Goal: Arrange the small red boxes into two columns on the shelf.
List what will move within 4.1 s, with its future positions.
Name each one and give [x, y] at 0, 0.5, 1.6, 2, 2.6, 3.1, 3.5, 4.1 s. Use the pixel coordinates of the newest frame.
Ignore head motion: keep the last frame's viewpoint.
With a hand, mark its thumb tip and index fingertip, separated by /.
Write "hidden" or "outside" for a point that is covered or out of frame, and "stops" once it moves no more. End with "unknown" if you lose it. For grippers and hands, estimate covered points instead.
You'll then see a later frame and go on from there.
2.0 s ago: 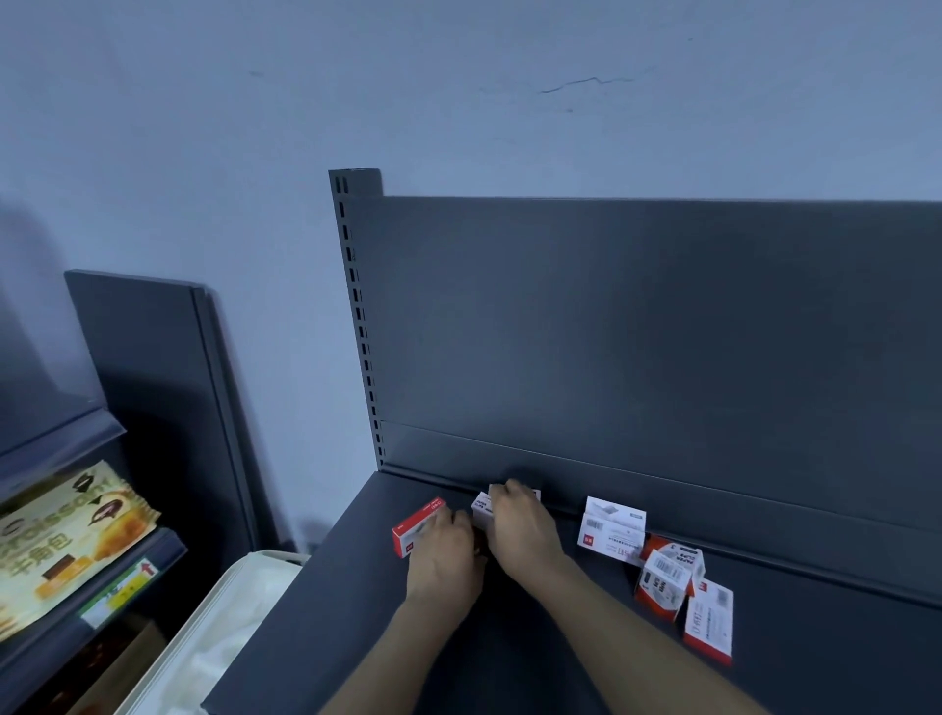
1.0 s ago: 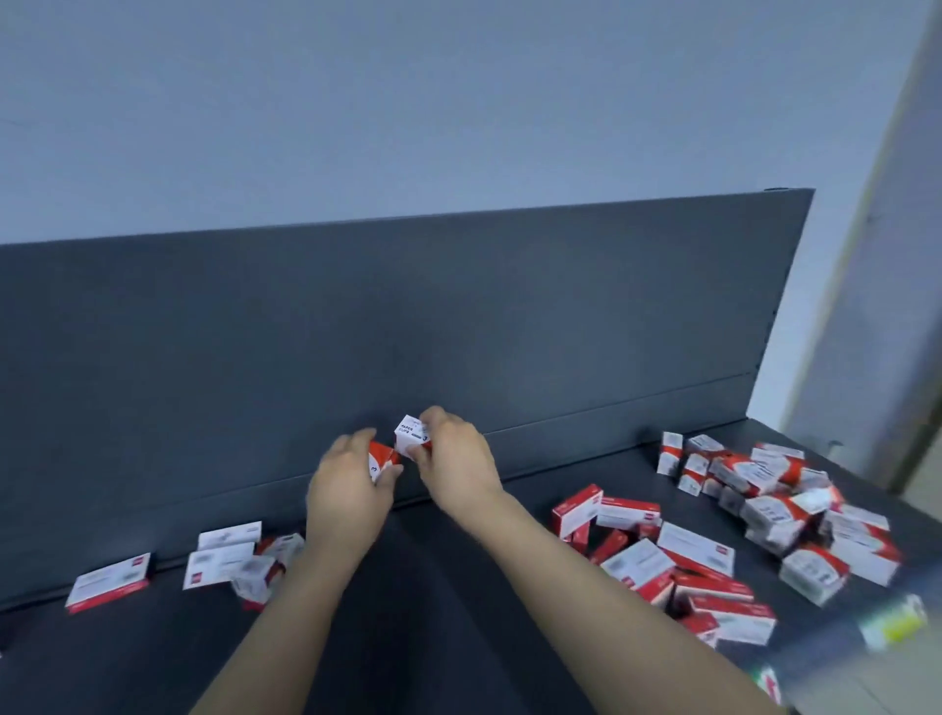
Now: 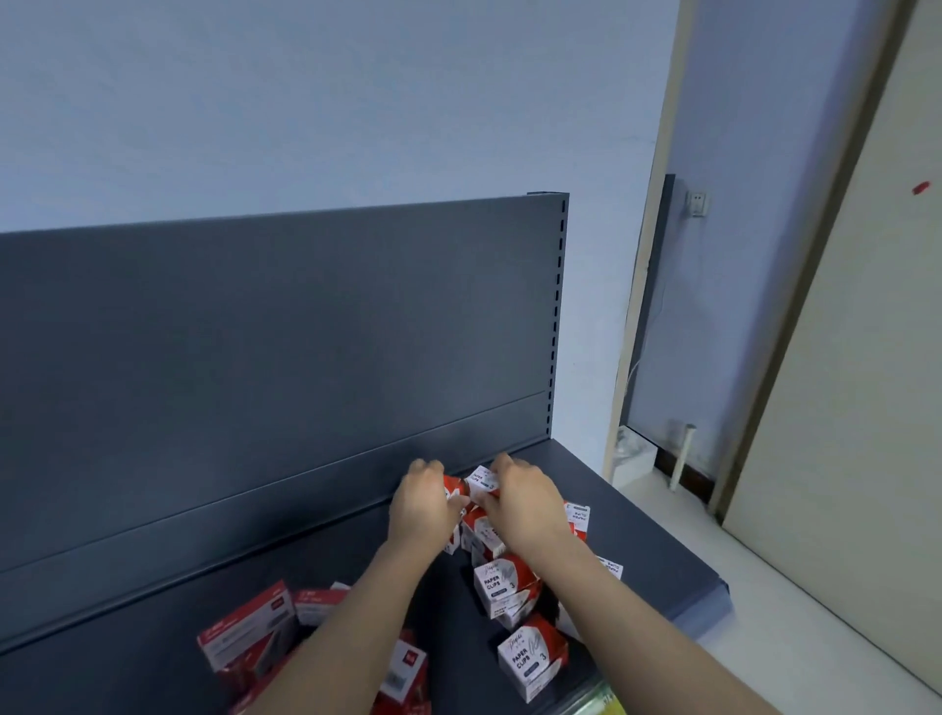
left hand: [465, 489]/[442, 471] [472, 489]/[455, 465] [46, 594]/outside outside outside outside outside outside
right hand: [483, 484]/[497, 469] [486, 486]/[506, 474] [89, 580]/[143, 485] outside outside outside outside outside

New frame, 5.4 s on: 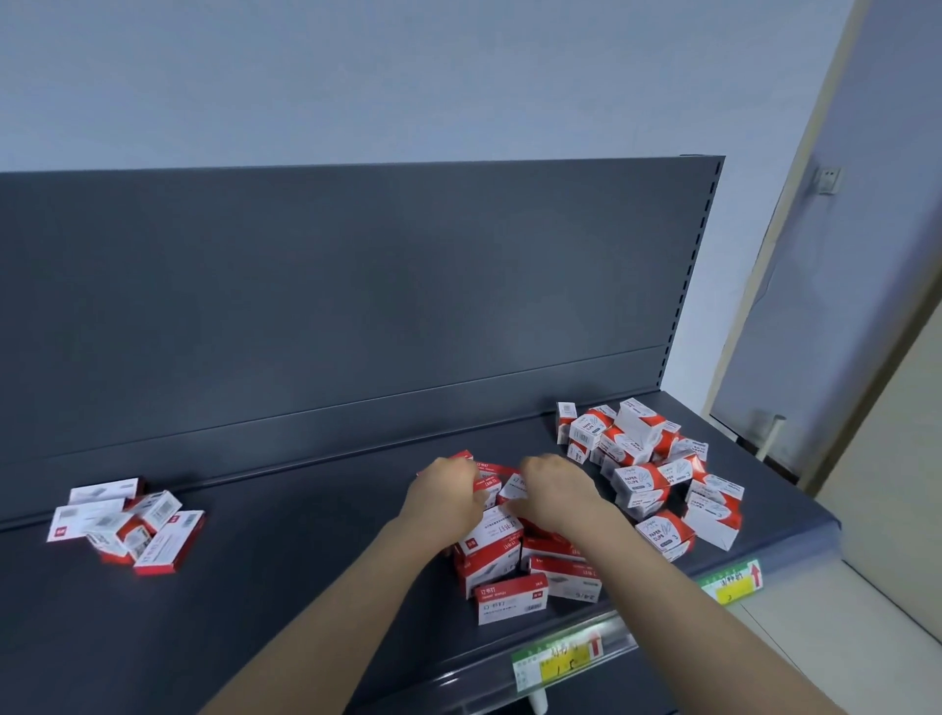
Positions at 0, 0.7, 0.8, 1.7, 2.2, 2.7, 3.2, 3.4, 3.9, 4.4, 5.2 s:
orange and white paper clip box: [118, 538] [118, 538] [117, 537] [113, 525] [82, 472] [382, 377] [634, 403] [647, 422] [642, 461] [641, 470] hidden
orange and white paper clip box: [153, 510] hidden hidden [151, 503] [154, 473] [433, 392] [676, 422] [691, 437] [678, 454] [688, 471] hidden
left hand: [487, 482]/[478, 484] [214, 446]/[189, 411] [152, 458]/[128, 422] [136, 519]/[97, 527] [89, 465]/[64, 466] [403, 372]/[378, 366] [652, 402]/[626, 398] [669, 424]/[650, 418] [660, 471]/[638, 445] [650, 487]/[632, 450] [556, 380]/[518, 365]
right hand: [502, 497]/[522, 471] [268, 441]/[288, 393] [217, 458]/[240, 412] [134, 504]/[160, 511] [158, 459]/[177, 455] [440, 379]/[451, 366] [676, 408]/[681, 397] [692, 422]/[696, 413] [677, 440]/[685, 435] [687, 455]/[693, 448] [576, 371]/[585, 339]

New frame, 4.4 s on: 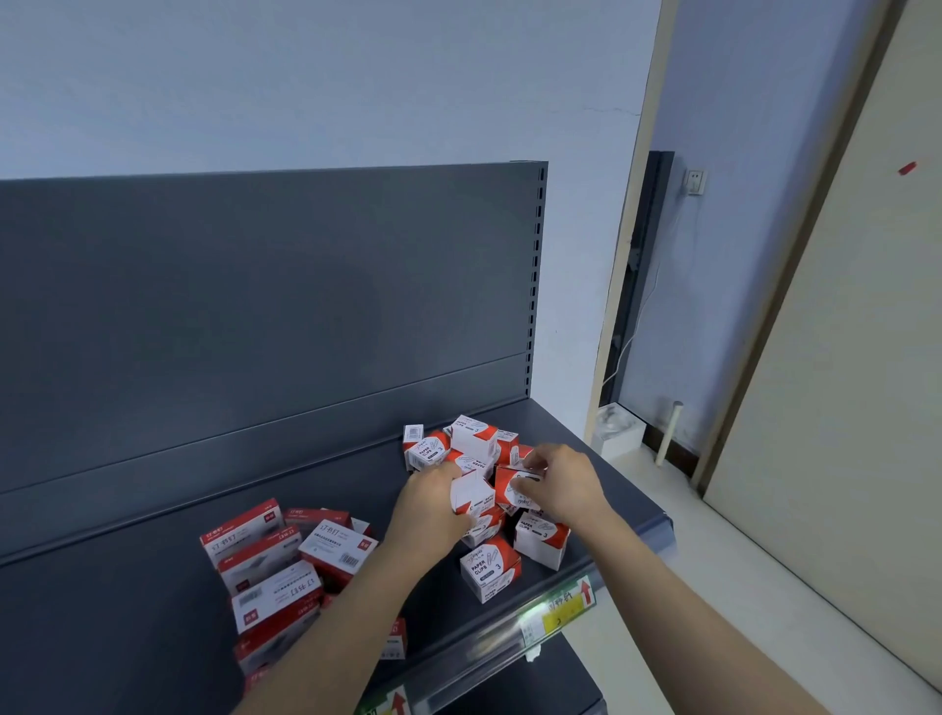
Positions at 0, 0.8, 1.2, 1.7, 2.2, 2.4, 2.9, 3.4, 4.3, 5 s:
small red staple box: outside outside outside outside outside outside outside [82, 488] [323, 541] [341, 539]
small red staple box: outside outside outside outside outside outside outside outside [161, 669] [105, 706]
small red staple box: outside outside outside outside outside outside outside outside [179, 646] [170, 651]
left hand: [478, 512]/[464, 473] [339, 414]/[314, 398] [42, 467]/[15, 446] outside outside outside outside [3, 472]/outside [208, 656]/[162, 641] [263, 650]/[257, 576]
right hand: [514, 474]/[524, 464] [372, 399]/[391, 362] [76, 446]/[106, 386] outside outside outside outside [60, 508]/[99, 460] [306, 550]/[334, 513] [342, 587]/[351, 543]

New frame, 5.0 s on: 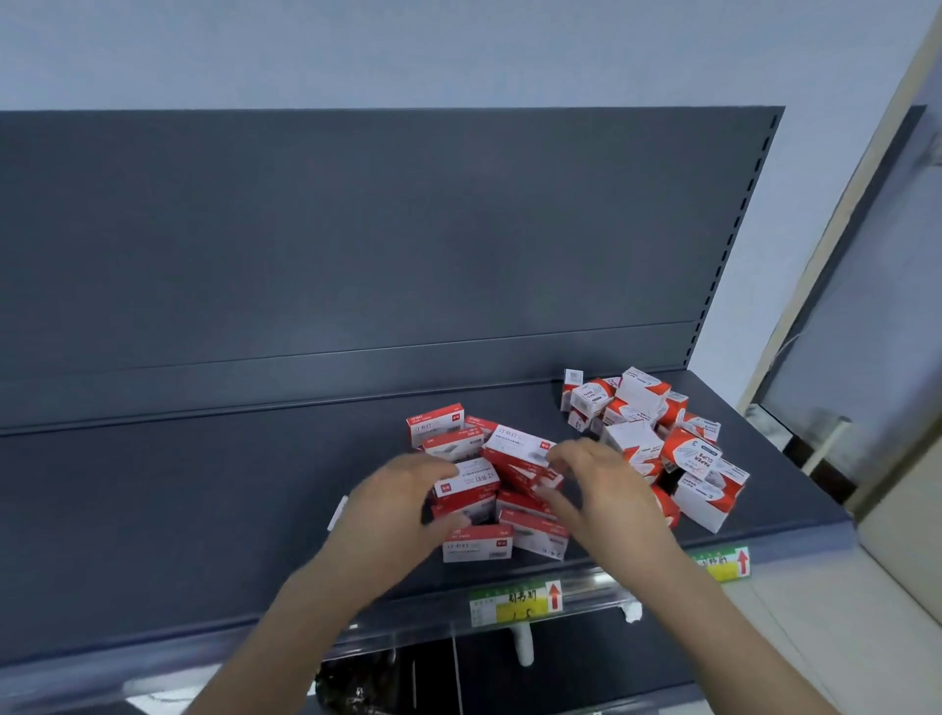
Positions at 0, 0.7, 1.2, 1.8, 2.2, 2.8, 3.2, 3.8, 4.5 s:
small red staple box: [477, 544] [490, 542] [475, 561] stops
small red staple box: [534, 535] [522, 530] [542, 549] stops
small red staple box: [465, 507] [465, 507] [465, 507] [465, 507] [466, 509] [462, 535] [464, 543] stops
small red staple box: [527, 509] [527, 509] [527, 509] [527, 509] [532, 505] [552, 506] [555, 493] stops
small red staple box: [465, 478] [465, 478] [465, 478] [465, 478] [465, 478] [465, 478] [465, 478] [479, 474] [465, 497]
left hand: [477, 509]/[468, 454] [484, 532]/[497, 518] [473, 550]/[491, 532] [448, 501]/[427, 489] [466, 512]/[444, 493] [452, 541]/[454, 531] [452, 491]/[457, 485] [491, 471]/[478, 446] [452, 465]/[465, 451]
right hand: [533, 482]/[540, 450] [528, 582]/[534, 548] [537, 537]/[520, 512] [550, 500]/[553, 482] [533, 517]/[551, 503] [569, 528]/[568, 521] [561, 483]/[571, 486] [494, 448]/[507, 425] [504, 442]/[514, 426]

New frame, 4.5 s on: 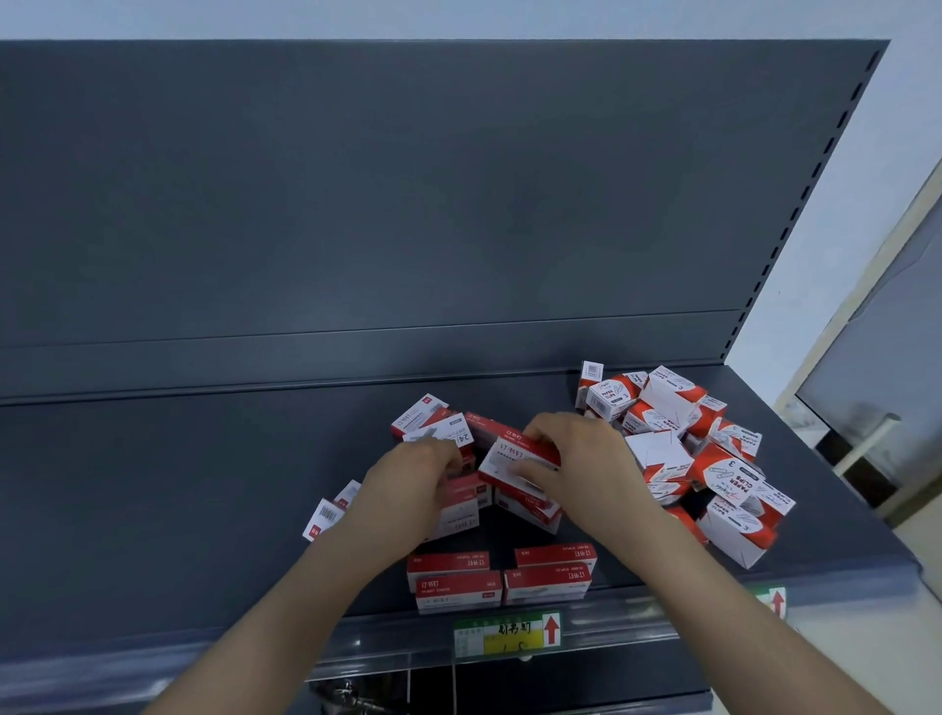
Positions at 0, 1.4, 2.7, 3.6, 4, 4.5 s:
small red staple box: [518, 464] [512, 503] [518, 521] [528, 540] stops
small red staple box: [456, 510] [456, 520] [441, 545] stops
small red staple box: [465, 488] [465, 488] [456, 512] hidden hidden [438, 529]
small red staple box: [528, 507] [528, 507] [528, 507] [540, 512] [548, 518] [538, 495]
small red staple box: hidden [522, 466] [522, 466] [579, 441] [586, 452] [520, 465]
left hand: [443, 473]/[460, 457] [456, 517]/[450, 505] [454, 511]/[462, 478] [533, 505]/[542, 468] [543, 503]/[547, 483] [455, 476]/[458, 466]
right hand: [502, 454]/[516, 434] [518, 532]/[508, 522] [513, 510]/[503, 494] [592, 440]/[587, 418] [596, 448]/[595, 417] [542, 479]/[530, 460]

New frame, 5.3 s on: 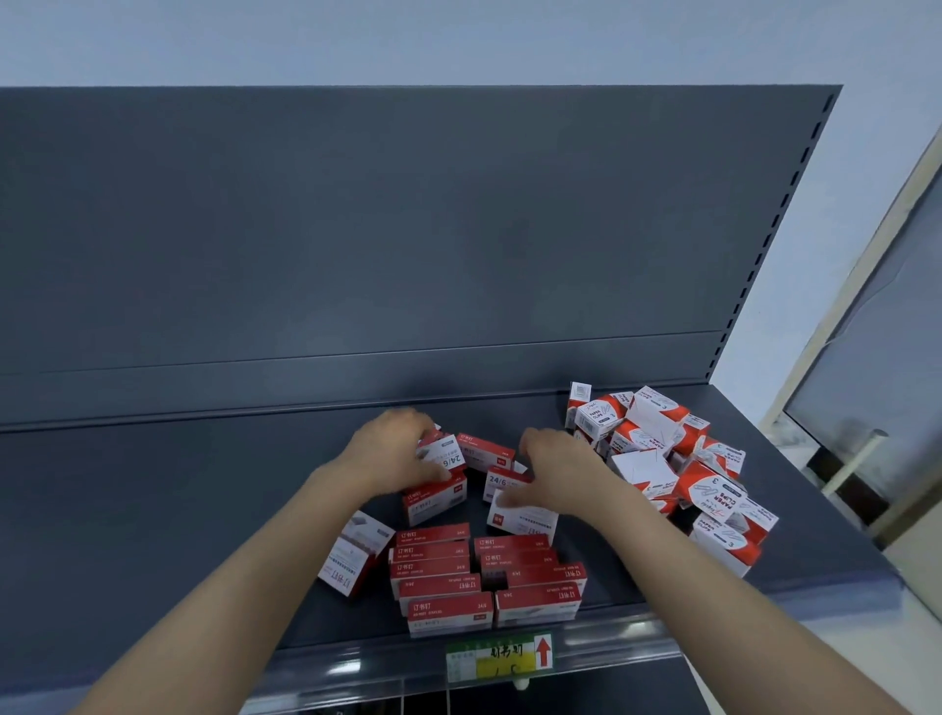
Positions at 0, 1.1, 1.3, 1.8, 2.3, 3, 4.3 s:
small red staple box: [344, 566] [344, 566] [344, 566] [344, 566] [344, 566] [299, 583] [273, 569]
small red staple box: [368, 534] [368, 534] [368, 534] [368, 534] [368, 534] [305, 543] [296, 547]
small red staple box: [443, 456] [441, 498] [452, 500] [446, 518] [431, 521] stops
left hand: [451, 468]/[437, 433] [446, 492]/[448, 484] [456, 492]/[458, 485] [448, 516]/[448, 510] [366, 525]/[370, 467] [328, 583]/[350, 530] [295, 563]/[302, 552]
right hand: [495, 494]/[518, 455] [497, 519]/[498, 487] [501, 522]/[501, 493] [495, 526]/[495, 497] [442, 481]/[453, 470] [339, 534]/[360, 509] [330, 536]/[336, 508]

